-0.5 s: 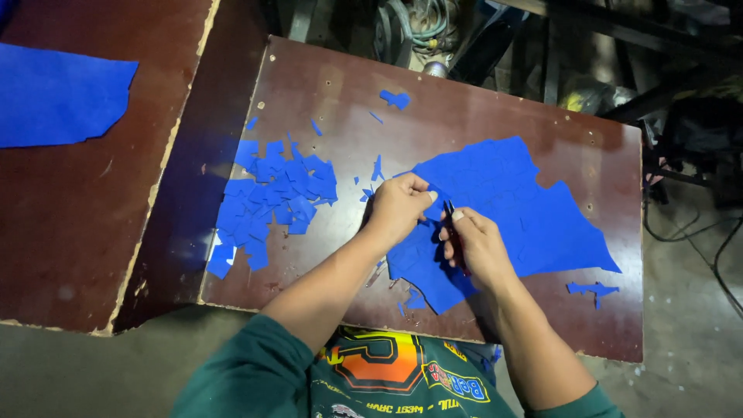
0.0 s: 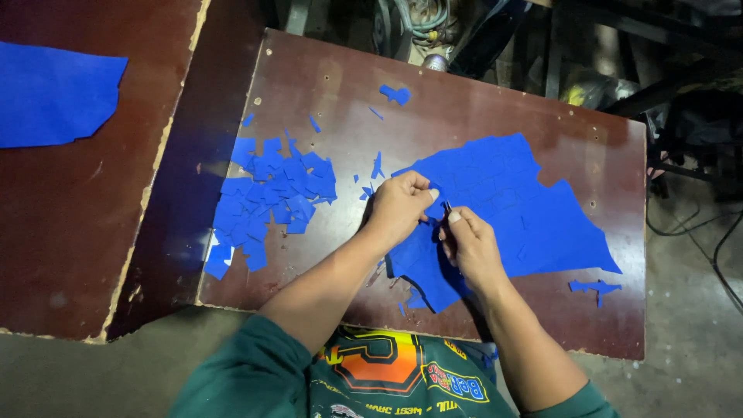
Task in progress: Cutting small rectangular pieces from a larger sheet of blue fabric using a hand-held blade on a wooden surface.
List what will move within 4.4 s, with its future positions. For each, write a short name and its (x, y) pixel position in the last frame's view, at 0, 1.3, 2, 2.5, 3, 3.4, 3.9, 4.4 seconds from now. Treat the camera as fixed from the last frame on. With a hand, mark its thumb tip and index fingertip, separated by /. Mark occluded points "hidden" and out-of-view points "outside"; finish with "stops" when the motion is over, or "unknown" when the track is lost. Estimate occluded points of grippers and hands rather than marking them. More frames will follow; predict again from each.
red and black thread snips: (452, 230) (452, 222) (469, 213) (466, 231) (465, 236) (450, 228) stops
left hand: (428, 197)/(431, 194) (439, 204)/(439, 205) (435, 216)/(449, 200) (435, 202)/(439, 197) (431, 198)/(437, 202) stops
right hand: (453, 216)/(439, 223) (455, 214)/(443, 219) (452, 215)/(455, 205) (476, 206)/(459, 206) (470, 215)/(457, 209) (453, 217)/(438, 218) stops

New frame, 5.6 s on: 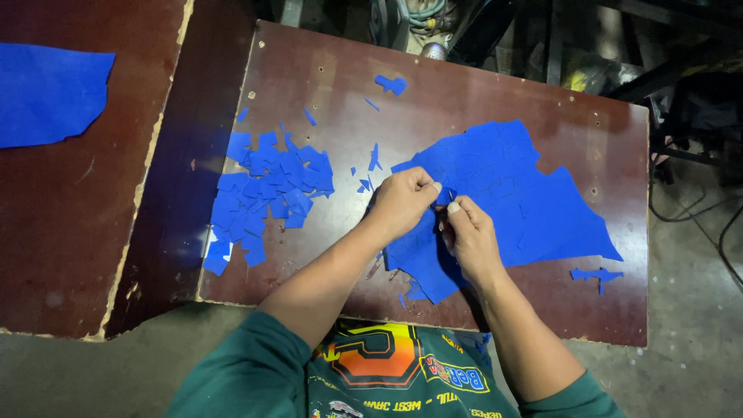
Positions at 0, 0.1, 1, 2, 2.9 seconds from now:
red and black thread snips: (450, 214) (450, 214) (461, 224) (449, 219) (459, 228)
small blue fabric piece: (445, 193) (444, 192) (426, 182) (428, 183) hidden
left hand: (432, 190)/(435, 196) (432, 189)/(434, 197) (425, 165)/(431, 177) (427, 184)/(428, 180) (390, 213)/(378, 204)
right hand: (453, 207)/(440, 215) (452, 205)/(440, 214) (466, 203)/(448, 200) (453, 209)/(437, 206) (468, 209)/(447, 202)

